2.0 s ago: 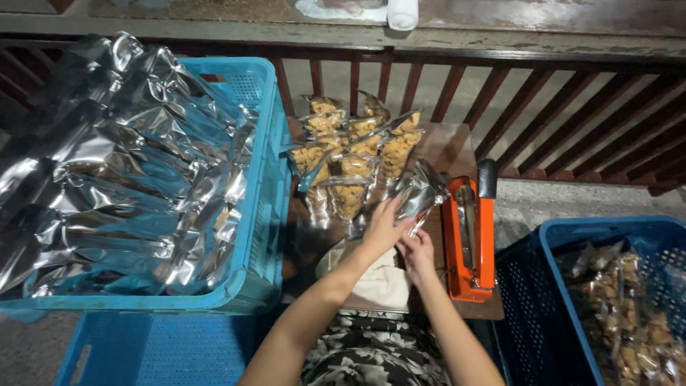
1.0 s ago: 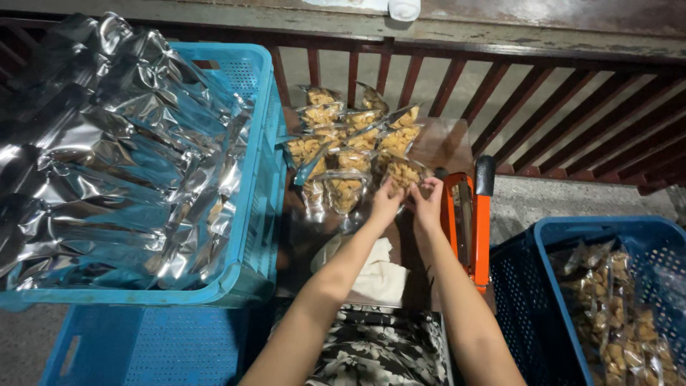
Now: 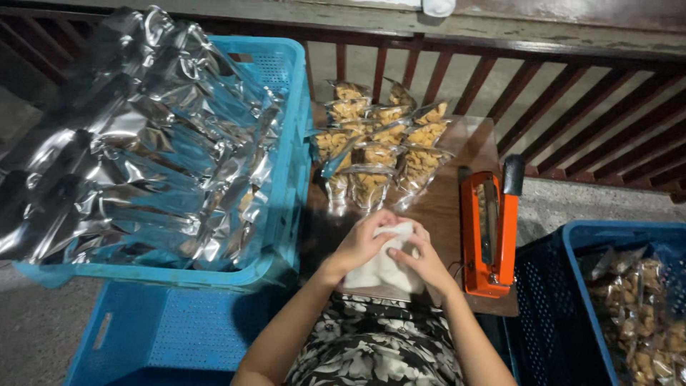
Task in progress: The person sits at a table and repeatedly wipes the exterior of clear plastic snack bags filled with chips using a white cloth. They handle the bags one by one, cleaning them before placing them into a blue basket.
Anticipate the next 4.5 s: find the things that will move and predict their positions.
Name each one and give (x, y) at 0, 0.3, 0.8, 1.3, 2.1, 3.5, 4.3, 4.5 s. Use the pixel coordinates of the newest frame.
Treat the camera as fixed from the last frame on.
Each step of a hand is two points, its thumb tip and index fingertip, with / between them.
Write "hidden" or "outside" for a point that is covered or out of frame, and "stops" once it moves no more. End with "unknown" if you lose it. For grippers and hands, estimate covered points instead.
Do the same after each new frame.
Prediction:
white cloth: (388, 261) (382, 234) (339, 274) (364, 255) (468, 322) (429, 285) (424, 283) (425, 278)
clear foil-backed snack bag: hidden hidden (165, 140) (198, 90) (416, 289) (385, 310) (379, 308) (376, 305)
left hand: (394, 233)/(394, 222) (363, 195)/(363, 162) (167, 102)/(154, 108) (214, 83)/(209, 100) (442, 287)/(446, 248) (400, 250)/(405, 249) (393, 244)/(394, 249) (385, 239)/(388, 245)
right hand: (393, 255)/(393, 239) (407, 235)/(401, 230) (296, 229)/(289, 186) (359, 215)/(348, 194) (459, 259)/(442, 244) (422, 272)/(407, 254) (417, 277)/(407, 257) (422, 273)/(423, 255)

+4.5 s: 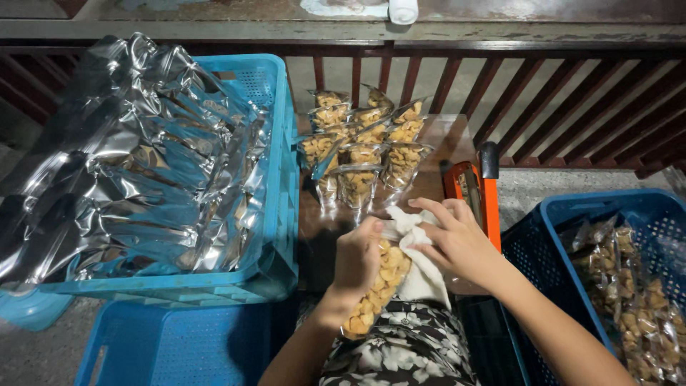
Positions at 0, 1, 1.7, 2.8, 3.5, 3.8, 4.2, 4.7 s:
white cloth: (419, 255) (404, 272) (410, 264) (394, 273) (430, 249) (424, 279) (419, 290) (409, 236)
clear foil-backed snack bag: (377, 284) (363, 304) (355, 281) (356, 287) (388, 276) (387, 280) (382, 266) (378, 238)
left hand: (380, 222)/(382, 229) (405, 249)/(409, 234) (358, 213)/(363, 220) (360, 220)/(360, 225) (356, 207)/(370, 219) (354, 210)/(369, 222) (337, 197)/(353, 201) (352, 223)/(373, 203)
right hand: (416, 250)/(415, 233) (415, 254)/(410, 237) (417, 253)/(423, 226) (404, 251)/(402, 232) (421, 252)/(433, 229) (411, 294)/(416, 258) (409, 298)/(406, 266) (390, 284)/(395, 250)

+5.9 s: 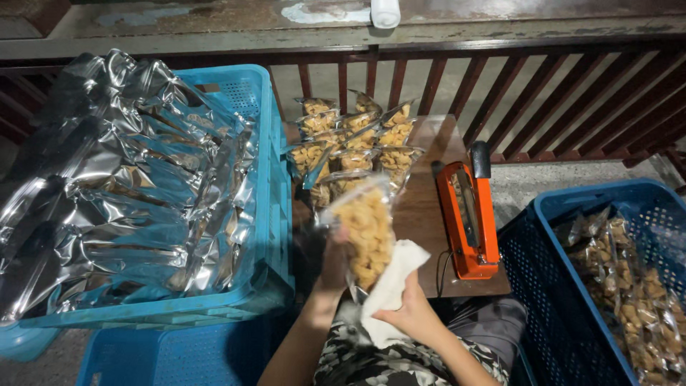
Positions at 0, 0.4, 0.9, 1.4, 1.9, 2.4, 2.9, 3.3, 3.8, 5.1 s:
white cloth: (392, 289) (411, 256) (398, 250) (398, 244) (402, 237) (377, 240) (346, 222) (333, 246) (319, 259) (431, 314)
clear foil-backed snack bag: (364, 231) (413, 209) (407, 177) (405, 175) (387, 179) stops
left hand: (341, 229)/(354, 213) (405, 204)/(399, 201) (396, 191)/(393, 183) (394, 180)/(389, 187) (403, 216)/(402, 208) (350, 204)/(350, 194) (238, 160)/(232, 155) (80, 238)/(8, 244) (93, 251)/(48, 258) (368, 235)/(377, 233)
right hand: (375, 309)/(400, 254) (410, 254)/(430, 223) (400, 224)/(405, 210) (398, 215)/(396, 196) (416, 210)/(402, 205) (410, 213)/(384, 207) (339, 189)/(320, 183) (330, 216)/(312, 205) (301, 228)/(284, 215) (432, 280)/(421, 264)

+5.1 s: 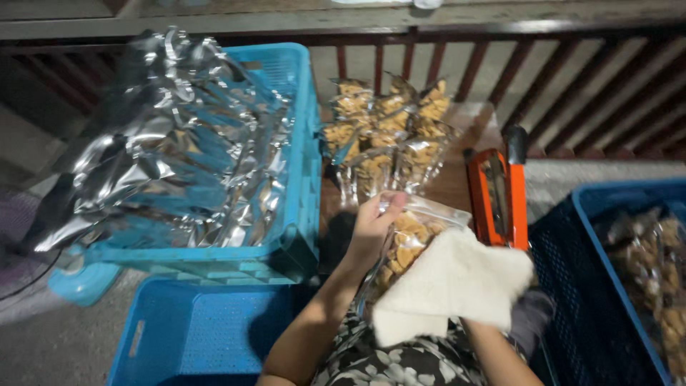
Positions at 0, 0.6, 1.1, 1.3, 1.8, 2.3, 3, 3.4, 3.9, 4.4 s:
white cloth: (456, 284) (470, 283) (482, 264) (494, 258) (432, 248) (418, 243) (436, 241) (446, 244) (464, 219) (435, 242)
clear foil-backed snack bag: (405, 247) (404, 264) (402, 271) (397, 268) (385, 285) (382, 298) (397, 286) (397, 274) (392, 268) (378, 268)
left hand: (400, 199)/(409, 199) (391, 198)/(398, 201) (404, 207)/(402, 215) (401, 206)/(397, 222) (406, 217)/(406, 214) (388, 216)/(399, 216) (403, 214)/(407, 220) (397, 211)/(412, 213) (409, 213)/(413, 210) (403, 201)/(407, 207)
right hand: (459, 251)/(449, 237) (476, 255)/(467, 240) (466, 247)/(460, 232) (470, 255)/(467, 234) (432, 239)/(433, 206) (408, 246)/(403, 198) (424, 254)/(425, 207) (449, 243)/(445, 211) (448, 233)/(446, 197) (437, 239)/(435, 201)

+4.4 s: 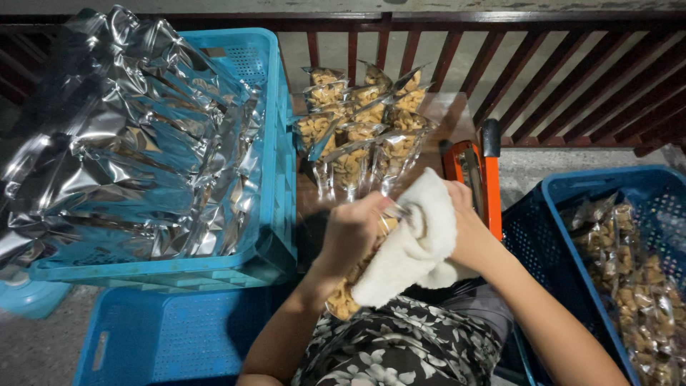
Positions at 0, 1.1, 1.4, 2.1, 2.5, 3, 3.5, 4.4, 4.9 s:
white cloth: (416, 238) (390, 282) (399, 261) (392, 246) (403, 272) (402, 249) (389, 259) (409, 236) (409, 236)
clear foil-backed snack bag: (359, 268) (374, 221) (393, 195) (359, 180) (367, 185) (369, 187) (364, 203) (403, 168) (393, 157)
left hand: (383, 198)/(387, 203) (346, 160)/(355, 162) (385, 202)/(376, 177) (361, 201)/(365, 200) (322, 179)/(343, 175) (344, 203)/(366, 185) (342, 204)/(356, 189) (394, 164)/(400, 154) (380, 173)/(367, 156)
right hand: (417, 235)/(415, 196) (354, 268)/(361, 234) (355, 265)/(360, 234) (355, 244)/(364, 216) (370, 257)/(376, 232) (367, 238)/(376, 216) (363, 248)/(362, 231) (399, 186)/(419, 169) (391, 181)/(399, 168)

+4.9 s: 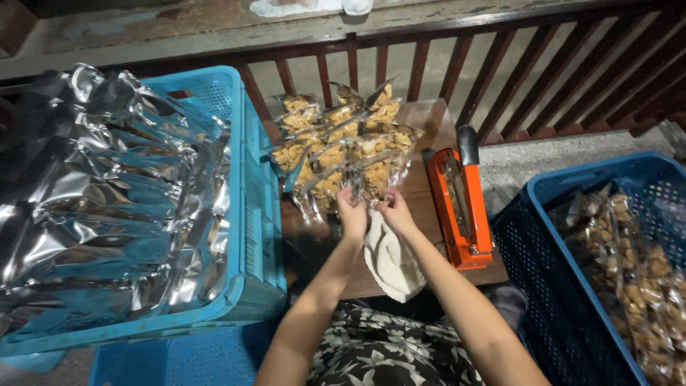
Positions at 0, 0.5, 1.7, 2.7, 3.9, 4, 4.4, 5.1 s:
white cloth: (392, 257) (412, 249) (401, 259) (401, 259) (350, 269) (356, 264) (326, 246) (361, 215)
orange heat sealer: (461, 202) (464, 205) (488, 276) (403, 242) (342, 293) stops
left hand: (363, 197)/(348, 182) (410, 211)/(411, 209) (417, 249)/(438, 221) (352, 270)/(335, 236) (328, 245)/(327, 234) (334, 244)/(341, 234) (308, 183)/(305, 175) (108, 120)/(115, 125)
right hand: (376, 203)/(382, 189) (470, 247)/(508, 242) (533, 323)/(538, 309) (454, 242)/(448, 224) (384, 238)/(380, 233) (387, 228)/(378, 223) (318, 256)/(314, 250) (331, 213)/(330, 207)

